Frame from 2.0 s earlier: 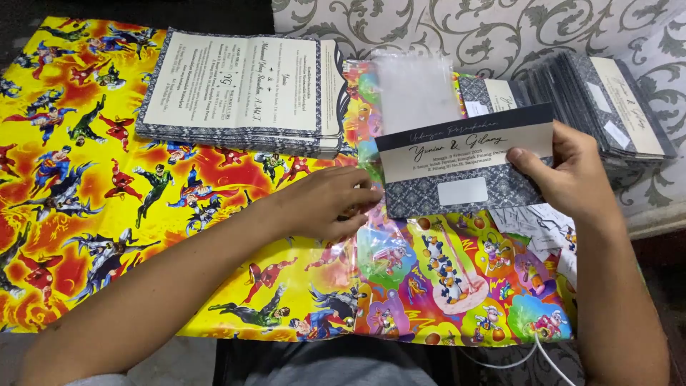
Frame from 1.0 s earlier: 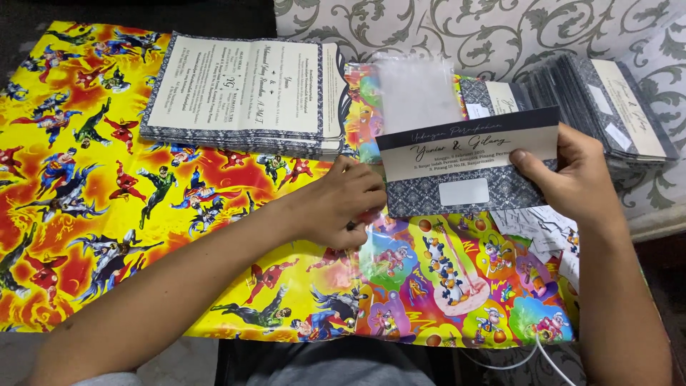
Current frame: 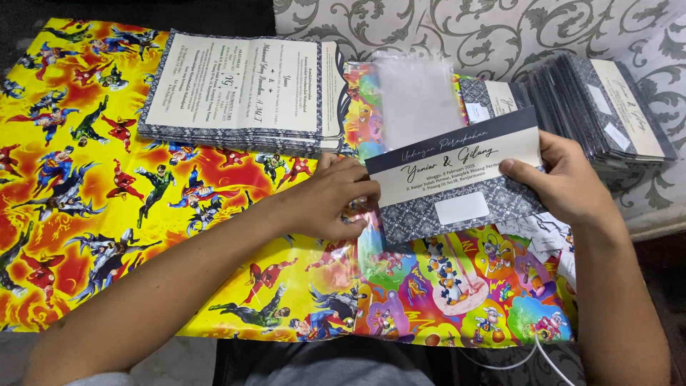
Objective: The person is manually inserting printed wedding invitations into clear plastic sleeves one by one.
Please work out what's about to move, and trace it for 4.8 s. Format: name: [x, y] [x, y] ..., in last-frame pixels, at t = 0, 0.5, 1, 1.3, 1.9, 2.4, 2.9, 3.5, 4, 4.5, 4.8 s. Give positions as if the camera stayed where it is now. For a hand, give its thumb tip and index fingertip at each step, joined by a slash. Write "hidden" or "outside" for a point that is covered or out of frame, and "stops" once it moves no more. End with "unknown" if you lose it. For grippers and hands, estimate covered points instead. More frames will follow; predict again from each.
folded navy and cream wedding invitation: [458, 177] [456, 174] [448, 186] [440, 194] [446, 190] [443, 196] [442, 192] [436, 201] [430, 204] [439, 208] [436, 212]
clear plastic sleeve: [337, 267] [333, 268] [324, 270] [317, 274] [313, 274] [311, 275] [309, 274] [302, 273] stops
left hand: [363, 224]/[369, 207] [365, 228]/[369, 175] [369, 235]/[376, 173] [365, 244]/[380, 181] [357, 245]/[378, 176] [358, 246]/[378, 173] [362, 238]/[368, 163] [347, 216]/[339, 193] [347, 209]/[363, 190] [350, 216]/[362, 194] [348, 218]/[358, 196]
right hand: [503, 165]/[496, 146] [503, 165]/[495, 147] [492, 173]/[483, 158] [480, 176]/[471, 163] [488, 173]/[479, 157] [486, 176]/[477, 162] [485, 172]/[477, 157] [476, 180]/[472, 176] [472, 182]/[467, 150] [486, 182]/[483, 155] [480, 176]/[514, 155]

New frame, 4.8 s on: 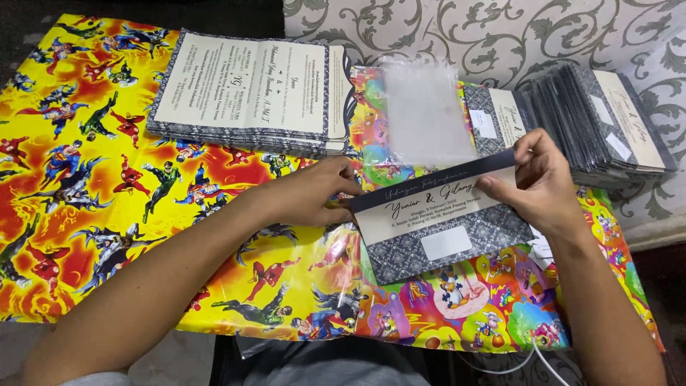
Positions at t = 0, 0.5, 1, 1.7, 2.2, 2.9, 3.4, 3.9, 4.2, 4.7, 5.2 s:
folded navy and cream wedding invitation: [439, 216] [445, 217] [439, 222] [441, 222] [441, 222] [441, 219] [429, 219] [434, 200] [424, 209] [425, 200] [416, 203]
clear plastic sleeve: [302, 271] [301, 270] [299, 268] [298, 268] [296, 270] [296, 266] [294, 251] [301, 216] [297, 221] [311, 205] [312, 205]
left hand: [352, 219]/[362, 198] [350, 218]/[362, 198] [352, 221]/[353, 203] [352, 221]/[354, 202] [350, 212]/[365, 187] [359, 195]/[368, 184] [363, 186]/[368, 169] [368, 259]/[378, 157] [369, 255]/[384, 166] [380, 268]/[393, 151] [376, 267]/[400, 159]
right hand: [483, 182]/[518, 161] [481, 172]/[478, 146] [470, 176]/[465, 152] [472, 173]/[468, 151] [471, 174]/[468, 149] [477, 169]/[477, 141] [471, 172]/[471, 152] [484, 163]/[490, 139] [470, 168]/[476, 143] [480, 166]/[488, 143] [470, 171]/[477, 147]

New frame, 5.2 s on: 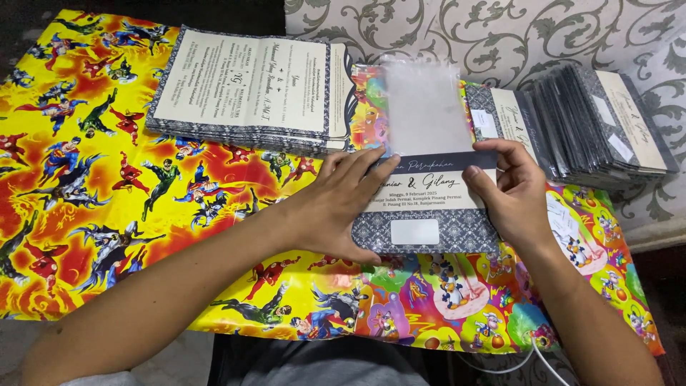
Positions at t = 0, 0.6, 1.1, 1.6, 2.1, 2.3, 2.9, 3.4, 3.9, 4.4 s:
folded navy and cream wedding invitation: [417, 203] [419, 201] [420, 198] [405, 204] [403, 205] [403, 204] [401, 199] [399, 195] [395, 195] [390, 193]
clear plastic sleeve: [313, 204] [318, 201] [324, 199] [331, 203] [333, 203] [335, 203] [339, 195] [343, 191] [347, 192] [350, 191]
left hand: [377, 267]/[402, 159] [374, 261]/[398, 151] [378, 267]/[400, 150] [386, 264]/[408, 161] [381, 263]/[405, 162] [384, 275]/[410, 165] [373, 248]/[405, 161] [373, 245]/[405, 158] [382, 246]/[411, 159] [379, 244]/[412, 159]
right hand: [472, 171]/[479, 147] [477, 168]/[486, 145] [481, 166]/[489, 144] [467, 172]/[474, 151] [457, 171]/[468, 151] [459, 171]/[468, 151] [459, 172]/[470, 153] [461, 172]/[469, 157] [460, 174]/[471, 162] [453, 180]/[461, 160]

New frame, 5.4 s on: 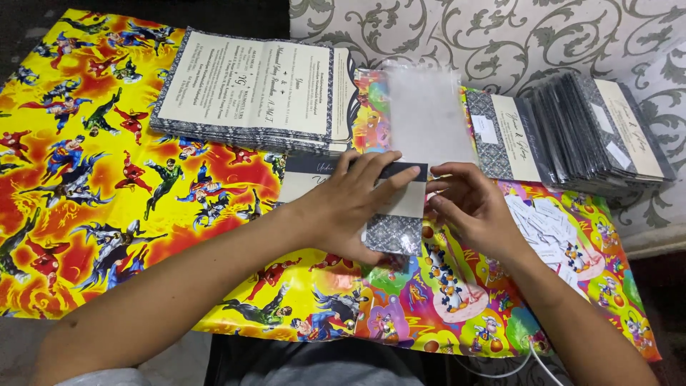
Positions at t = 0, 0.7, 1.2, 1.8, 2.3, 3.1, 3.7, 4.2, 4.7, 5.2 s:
folded navy and cream wedding invitation: [352, 204] [355, 203] [355, 205] [349, 210] [341, 214] [337, 214] [343, 214] [331, 222] [321, 218] [322, 218]
clear plastic sleeve: [353, 204] [360, 202] [359, 205] [353, 210] [345, 214] [342, 214] [346, 214] [336, 222] [325, 218] [326, 218]
left hand: [383, 264]/[415, 172] [368, 256]/[405, 165] [367, 261]/[408, 171] [375, 248]/[404, 169] [385, 277]/[420, 210] [381, 283]/[419, 203] [378, 273]/[428, 217] [382, 290]/[417, 225] [378, 277]/[406, 217] [378, 280]/[412, 215]
right hand: [433, 201]/[432, 172] [441, 210]/[445, 182] [433, 215]/[432, 194] [425, 233]/[424, 229] [418, 236]/[418, 231] [418, 242]/[415, 237] [427, 230]/[427, 223] [427, 236]/[422, 232] [422, 237]/[423, 209] [411, 235]/[403, 235]

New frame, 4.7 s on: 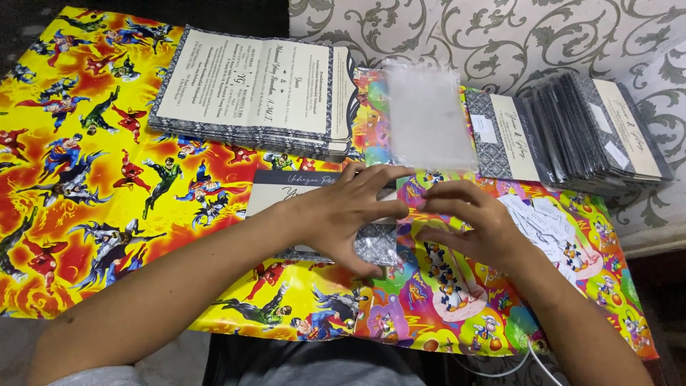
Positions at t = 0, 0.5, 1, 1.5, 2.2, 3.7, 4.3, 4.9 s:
small white paper slip: hidden hidden hidden hidden [504, 211] [439, 206] [394, 219] [368, 231]
left hand: [378, 276]/[406, 215] [378, 279]/[412, 214] [372, 274]/[395, 213] [372, 273]/[392, 216] [381, 252]/[384, 219] stops
right hand: [421, 236]/[422, 208] [410, 234]/[403, 234] [422, 237]/[417, 233] [403, 246]/[396, 243] [505, 221]/[505, 202] [445, 202]/[445, 183] [408, 220]/[405, 209] [391, 256]/[375, 240]

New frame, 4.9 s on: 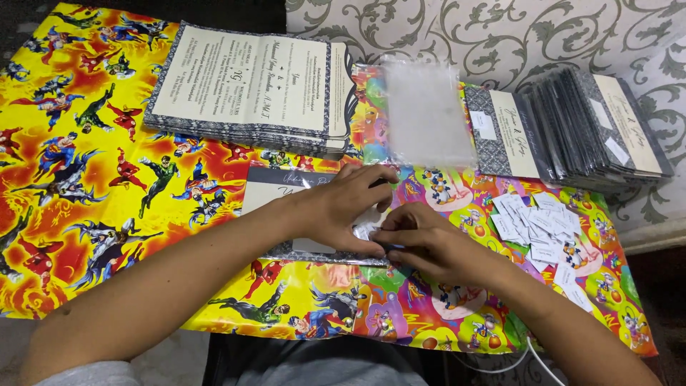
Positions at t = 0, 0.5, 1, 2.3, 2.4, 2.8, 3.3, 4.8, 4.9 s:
folded navy and cream wedding invitation: [315, 214] [316, 215] [315, 216] [315, 219] [315, 218] [320, 216] [329, 220] stops
small white paper slip: [367, 228] [357, 232] [351, 229] [331, 227] hidden hidden hidden hidden hidden
left hand: [381, 254]/[383, 212] [390, 211]/[393, 200] [368, 198]/[383, 182] [370, 191]/[379, 186] [379, 208]/[380, 192] [378, 247]/[380, 212] [376, 251]/[399, 199] [350, 256]/[391, 272] [351, 256]/[392, 272]
right hand: [389, 253]/[373, 238] [384, 260]/[362, 244] [385, 266]/[366, 240] [422, 203]/[405, 187] [417, 206]/[400, 185] [405, 204]/[393, 171] [395, 198]/[393, 178] [384, 215]/[399, 193] [382, 204]/[401, 190]

